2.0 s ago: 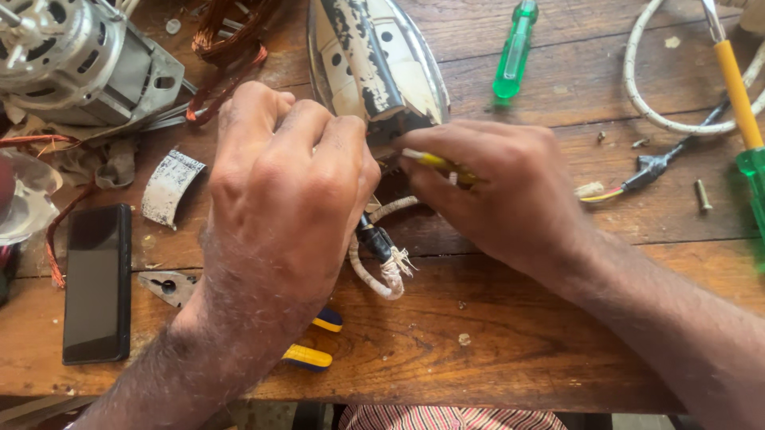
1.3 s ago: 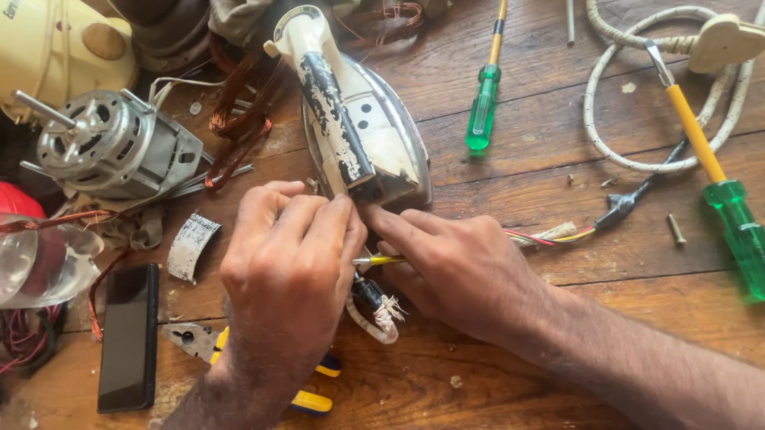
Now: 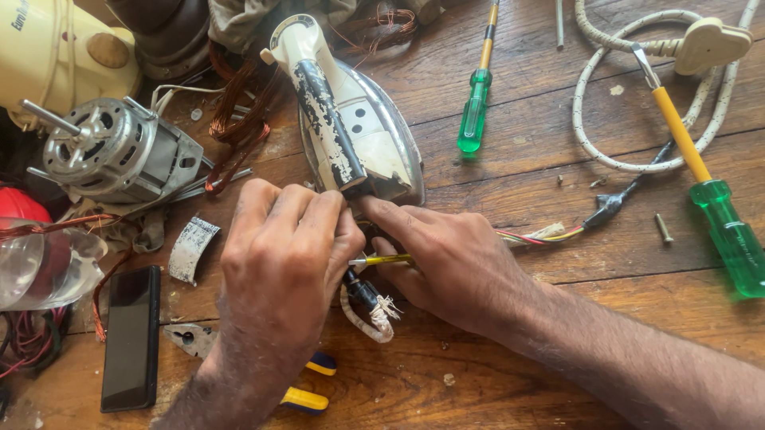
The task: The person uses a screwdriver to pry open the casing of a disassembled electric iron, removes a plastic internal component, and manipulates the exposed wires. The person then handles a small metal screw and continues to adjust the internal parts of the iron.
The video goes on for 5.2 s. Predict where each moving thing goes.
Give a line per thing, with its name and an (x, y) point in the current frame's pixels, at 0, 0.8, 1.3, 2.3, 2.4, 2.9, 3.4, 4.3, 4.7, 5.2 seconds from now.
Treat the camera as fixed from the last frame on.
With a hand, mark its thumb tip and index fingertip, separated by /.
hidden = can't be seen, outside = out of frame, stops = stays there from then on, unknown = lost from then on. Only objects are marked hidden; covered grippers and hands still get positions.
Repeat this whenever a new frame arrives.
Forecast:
small yellow tester screwdriver: (390, 259) (379, 267) (379, 268) (377, 269) (377, 268) (397, 256) (410, 259) (393, 267) (394, 211) (417, 245)
white braided power cord with black sleeve: (365, 294) (359, 293) (359, 292) (360, 293) (359, 292) (364, 286) (373, 291) (371, 293) (379, 288) (387, 281)
left hand: (353, 218)/(337, 212) (342, 210)/(329, 195) (342, 208)/(328, 198) (348, 216)/(331, 202) (348, 215)/(330, 205) (345, 206)/(333, 201) (354, 213)/(336, 217) (352, 216)/(333, 219) (357, 206)/(341, 211) (353, 199)/(341, 207)
right hand: (374, 271)/(367, 199) (370, 282)/(355, 217) (371, 280)/(357, 212) (377, 280)/(355, 201) (377, 281)/(353, 199) (411, 270)/(401, 277) (394, 226)/(382, 247) (373, 238)/(376, 245) (381, 219)/(391, 222) (396, 210)/(383, 221)

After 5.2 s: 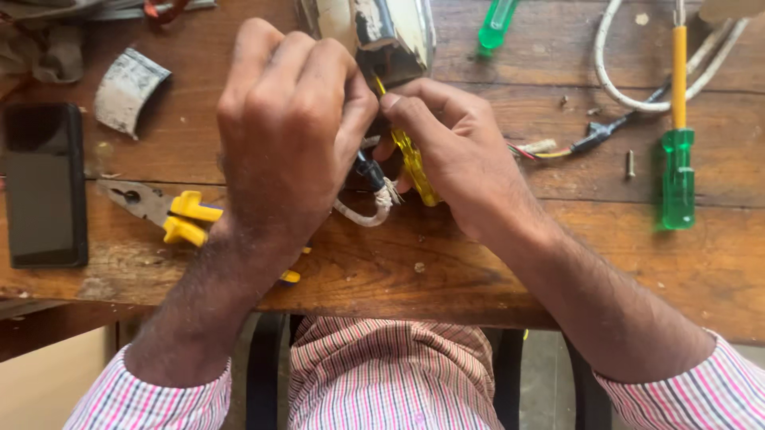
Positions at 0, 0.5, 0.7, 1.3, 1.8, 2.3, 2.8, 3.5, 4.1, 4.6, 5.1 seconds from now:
small yellow tester screwdriver: (403, 143) (400, 143) (394, 146) (391, 131) (406, 113) (398, 116) (390, 129) (395, 126) (400, 120) (392, 131) (353, 156)
white braided power cord with black sleeve: (371, 173) (367, 176) (367, 176) (369, 175) (364, 176) (360, 181) (351, 183) (353, 184) (350, 183) (349, 182) (340, 179)
left hand: (348, 76)/(336, 82) (356, 86)/(337, 86) (360, 89)/(335, 91) (350, 89)/(335, 93) (346, 90)/(331, 94) (342, 90)/(319, 95) (342, 91)/(315, 88) (343, 89)/(322, 90) (343, 83)/(324, 77) (339, 96)/(330, 81) (330, 89)/(328, 77)
right hand: (391, 100)/(370, 111) (388, 101)/(365, 115) (380, 101)/(360, 116) (378, 110)/(384, 111) (372, 122)/(364, 79) (369, 121)/(356, 88) (360, 125)/(350, 66) (368, 124)/(356, 92) (372, 120)/(363, 88) (411, 113)/(368, 91) (350, 147)/(349, 140)

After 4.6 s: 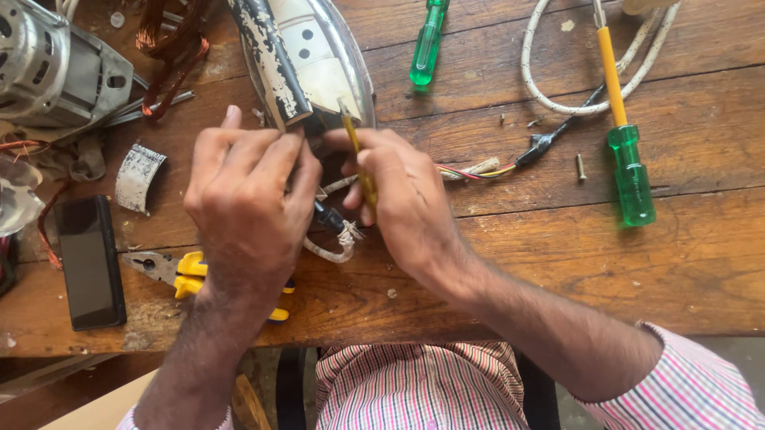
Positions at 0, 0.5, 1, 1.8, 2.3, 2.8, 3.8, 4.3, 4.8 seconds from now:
small yellow tester screwdriver: (361, 167) (332, 195) (336, 192) (327, 150) (330, 145) (330, 143) (322, 148) (337, 173) (322, 149)
left hand: (309, 146)/(297, 134) (298, 142)/(294, 132) (296, 141)/(297, 130) (294, 144)/(295, 135) (298, 140)/(299, 132) (302, 147)/(300, 129) (320, 151)/(289, 147) stops
right hand: (372, 149)/(335, 135) (326, 188)/(327, 180) (321, 171)/(323, 164) (330, 157)/(320, 156) (332, 154)/(326, 156) (340, 148)/(334, 165) (329, 160)/(327, 146) (333, 147)/(315, 157) (322, 158)/(315, 155)

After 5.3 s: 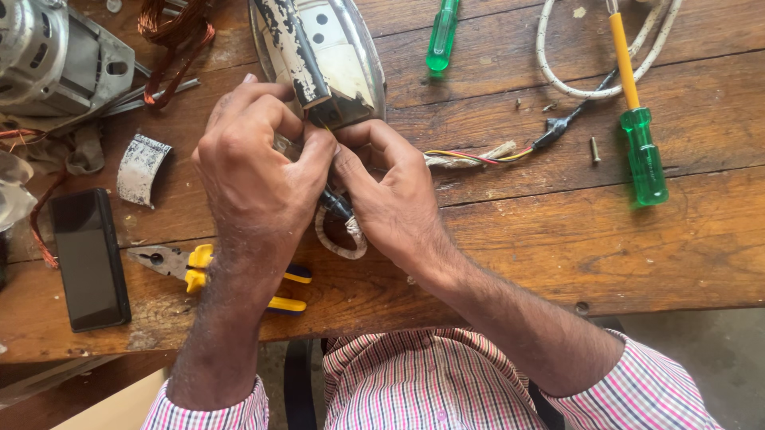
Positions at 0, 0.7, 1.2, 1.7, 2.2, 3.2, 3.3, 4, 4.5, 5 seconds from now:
small yellow tester screwdriver: (329, 130) (331, 133) (331, 132) (349, 173) hidden hidden hidden (374, 134) (485, 110) (485, 110)
cream plastic rear cover of the iron: (283, 146) (280, 144) (284, 142) hidden hidden hidden hidden (283, 152) (303, 147) (333, 153)
white braided power cord with black sleeve: (339, 207) (338, 206) (337, 206) (337, 205) (342, 204) (341, 204) (341, 204) (349, 202) (366, 201) (417, 170)
left hand: (316, 128)/(297, 141) (316, 127)/(296, 140) (324, 122)/(301, 137) (326, 120)/(305, 133) (324, 123)/(300, 136) (327, 124)/(299, 136) (327, 121)/(299, 133) (281, 150)/(251, 119) (314, 177)/(279, 118) (322, 184)/(303, 142)
right hand: (333, 149)/(329, 145) (334, 138)/(316, 142) (338, 139)/(331, 144) (344, 132)/(336, 151) (346, 127)/(339, 158) (337, 127)/(324, 146) (338, 127)/(325, 150) (389, 157)/(391, 118) (413, 148)/(419, 109) (407, 190)/(382, 148)

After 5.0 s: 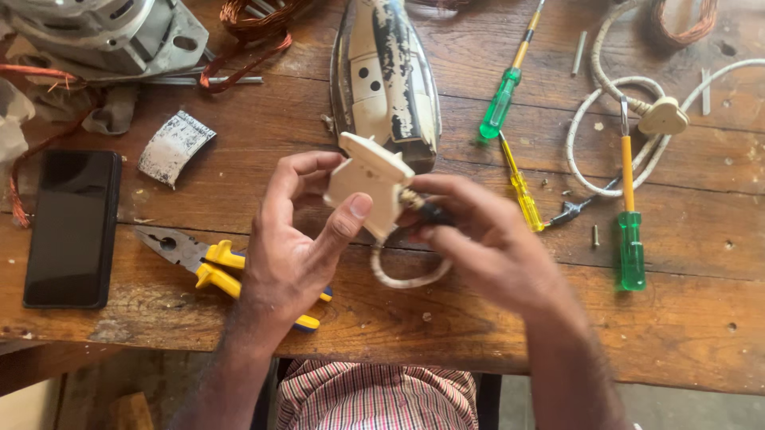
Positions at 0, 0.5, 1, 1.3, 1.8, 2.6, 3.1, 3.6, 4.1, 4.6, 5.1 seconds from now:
cream plastic rear cover of the iron: (368, 182) (349, 177) (357, 172) (346, 182) (341, 193) (339, 188) (341, 189) (359, 196) (394, 201) (377, 205) (377, 205)
white braided power cord with black sleeve: (433, 215) (429, 227) (420, 235) (404, 245) (412, 245) (413, 232) (413, 227) (426, 221) (463, 196) (435, 217) (435, 217)
small amber plastic piece: hidden hidden hidden hidden hidden hidden hidden hidden (338, 164) (362, 156) (366, 166)
left hand: (363, 209)/(338, 163) (366, 201)/(340, 142) (406, 226)/(344, 132) (375, 230)/(325, 163) (363, 204)/(348, 189) (371, 193)/(357, 163) (371, 194)/(351, 160) (339, 172)/(335, 151) (341, 178)/(334, 147) (364, 171)/(363, 149) (365, 184)/(366, 158)
right hand: (427, 232)/(409, 188) (427, 207)/(417, 196) (410, 191)/(402, 166) (391, 191)/(387, 165) (395, 191)/(398, 171) (399, 184)/(402, 159) (430, 175)/(440, 166) (402, 238)/(420, 194) (455, 215)/(442, 188) (423, 182)/(423, 159) (406, 177)/(401, 156)

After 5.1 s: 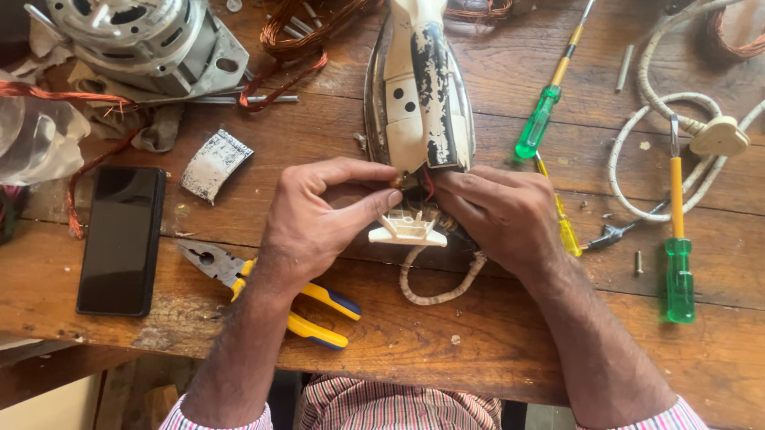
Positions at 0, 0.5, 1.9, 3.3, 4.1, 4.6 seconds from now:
left hand: (395, 200)/(396, 173) (398, 200)/(399, 175) (406, 185)/(402, 161) (406, 186)/(402, 166) (383, 183)/(375, 158) (371, 257)/(377, 253)
right hand: (436, 193)/(432, 172) (439, 191)/(437, 170) (428, 187)/(431, 162) (457, 176)/(458, 167) (641, 256)/(653, 243) (631, 253)/(639, 230)

